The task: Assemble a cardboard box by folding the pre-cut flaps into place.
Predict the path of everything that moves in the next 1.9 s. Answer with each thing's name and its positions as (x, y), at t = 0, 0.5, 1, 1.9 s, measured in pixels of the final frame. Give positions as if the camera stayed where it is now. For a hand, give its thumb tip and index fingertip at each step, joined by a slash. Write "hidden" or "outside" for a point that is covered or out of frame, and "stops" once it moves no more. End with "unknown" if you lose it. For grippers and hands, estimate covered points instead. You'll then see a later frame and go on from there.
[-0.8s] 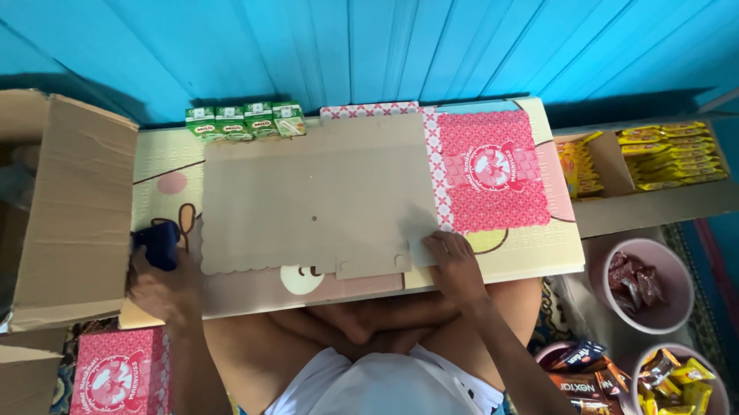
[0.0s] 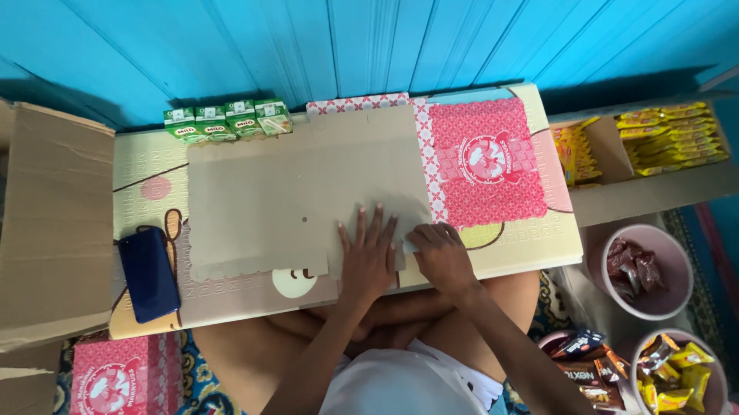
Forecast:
right hand: (417, 252)/(408, 240) (419, 252)/(409, 244) (427, 253)/(415, 240) (440, 252)/(428, 237)

